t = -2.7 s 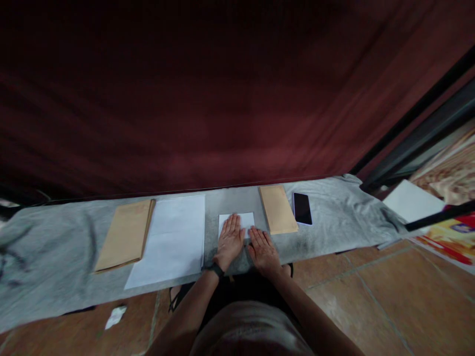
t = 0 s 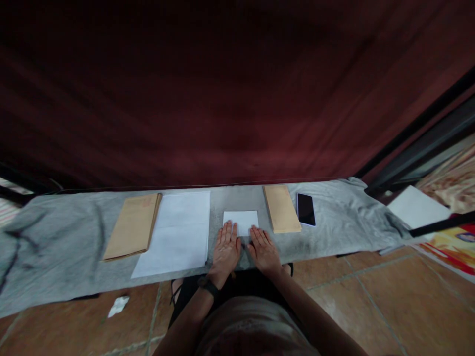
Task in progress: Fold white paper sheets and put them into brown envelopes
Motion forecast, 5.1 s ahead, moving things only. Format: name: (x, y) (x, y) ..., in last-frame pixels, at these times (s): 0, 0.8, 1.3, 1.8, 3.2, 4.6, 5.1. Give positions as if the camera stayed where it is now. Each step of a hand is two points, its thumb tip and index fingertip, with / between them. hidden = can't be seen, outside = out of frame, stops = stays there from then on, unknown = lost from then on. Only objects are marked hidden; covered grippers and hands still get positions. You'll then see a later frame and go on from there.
folded white paper: (240, 223) (240, 223) (241, 224) (241, 223) (249, 213) (242, 228) (243, 227)
left hand: (237, 241)/(236, 225) (258, 228)/(256, 216) (242, 229)/(234, 216) (232, 234)/(226, 221) (235, 226)/(231, 218) (250, 251)/(242, 231) (247, 249)/(234, 229)
right hand: (250, 246)/(250, 231) (255, 246)/(254, 233) (255, 246)/(255, 232) (243, 243)/(241, 229) (253, 225)/(244, 225) (248, 248)/(245, 232) (257, 250)/(257, 233)

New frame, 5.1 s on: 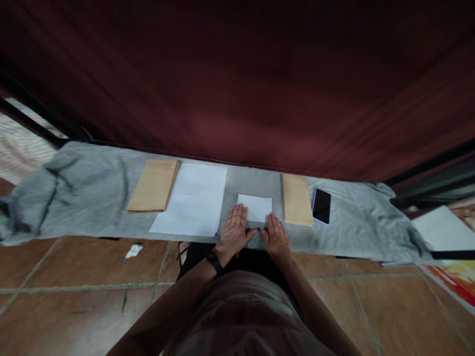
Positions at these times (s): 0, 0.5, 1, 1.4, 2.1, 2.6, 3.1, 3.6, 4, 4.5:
left hand: (255, 230)/(246, 209) (251, 228)/(245, 209) (260, 217)/(260, 204) (262, 217)/(258, 201) (251, 212)/(245, 197) (244, 213)/(245, 199) (245, 213)/(245, 198) (250, 212)/(245, 198) stops
right hand: (264, 233)/(268, 217) (255, 217)/(255, 205) (259, 218)/(260, 204) (258, 216)/(260, 204) (260, 214)/(267, 202) (250, 213)/(252, 202) (252, 212)/(252, 202) (259, 214)/(263, 202) (263, 219)/(270, 207) (253, 232)/(255, 217)

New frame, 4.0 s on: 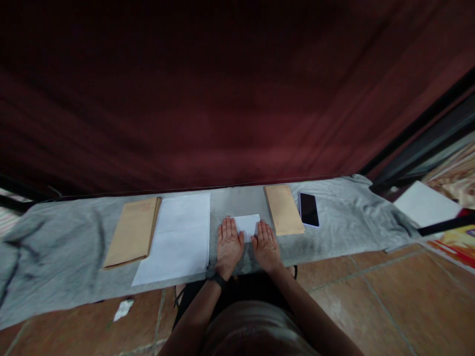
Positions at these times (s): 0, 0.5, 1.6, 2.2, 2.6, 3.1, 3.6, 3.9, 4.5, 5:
left hand: (240, 234)/(234, 220) (240, 234)/(233, 220) (249, 258)/(240, 237) (244, 259)/(233, 238) (241, 259)/(233, 239) (244, 257)/(246, 237) (243, 249)/(242, 232) (237, 245)/(233, 227) (236, 244)/(231, 229) (251, 242)/(246, 226)
right hand: (255, 239)/(259, 224) (247, 255)/(246, 239) (256, 255)/(257, 238) (254, 252)/(254, 235) (244, 252)/(242, 237) (250, 252)/(249, 236) (252, 250)/(251, 235) (253, 249)/(255, 233) (244, 240)/(243, 228) (248, 243)/(245, 228)

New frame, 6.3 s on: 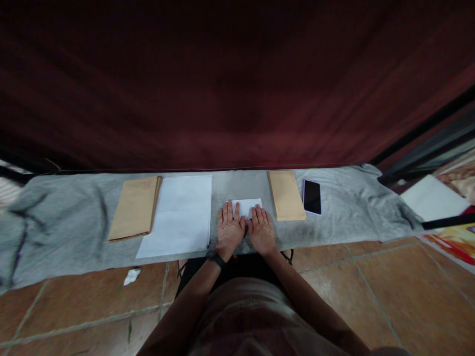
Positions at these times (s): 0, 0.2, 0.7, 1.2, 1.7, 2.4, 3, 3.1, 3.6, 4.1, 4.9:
left hand: (242, 219)/(238, 204) (242, 219)/(238, 204) (239, 219)/(238, 204) (242, 219)/(238, 204) (241, 218)/(234, 204) (234, 225)/(231, 212) (236, 225)/(233, 212) (234, 224)/(231, 212) (233, 221)/(228, 206) (232, 215)/(230, 217) unknown
right hand: (250, 222)/(253, 209) (251, 222)/(253, 209) (243, 217)/(243, 206) (249, 214)/(251, 203) (252, 215)/(258, 203) (253, 215)/(258, 202) (255, 218)/(258, 206) (252, 224)/(252, 211) (251, 229)/(248, 214) (263, 207)/(257, 203) (249, 229)/(251, 213)

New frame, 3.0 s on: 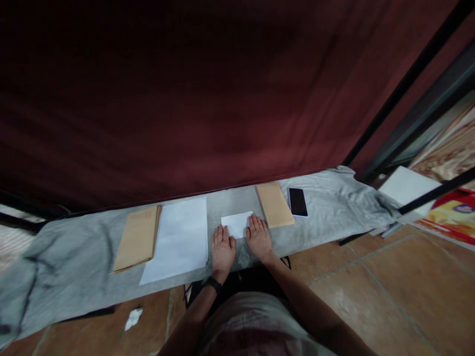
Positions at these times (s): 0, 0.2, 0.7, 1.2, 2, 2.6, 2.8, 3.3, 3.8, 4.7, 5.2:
folded white paper: (237, 225) (238, 227) (238, 227) (239, 226) (241, 230) (239, 231) stops
brown envelope: (137, 237) (137, 237) (137, 237) (137, 237) (137, 237) (137, 237) (137, 237) (137, 237) (137, 237) (136, 240) (120, 247)
left hand: (231, 239)/(227, 228) (229, 238)/(226, 228) (228, 236)/(223, 223) (225, 229)/(224, 231) unknown
right hand: (248, 230)/(249, 218) (246, 236)/(245, 224) (246, 240)/(241, 227) (253, 218)/(247, 215) (244, 241)/(244, 226) (257, 233)/(253, 233) (257, 223)/(256, 227) (240, 240)/(237, 227) (243, 245)/(235, 232) (244, 247)/(248, 229) (244, 246)/(249, 228)

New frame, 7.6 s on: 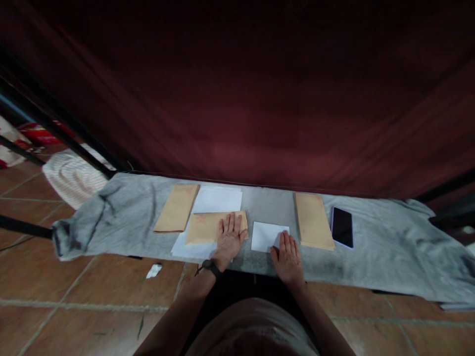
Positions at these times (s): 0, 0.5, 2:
right hand: (273, 249)/(282, 234) (247, 234)/(240, 226) (271, 247)/(274, 231)

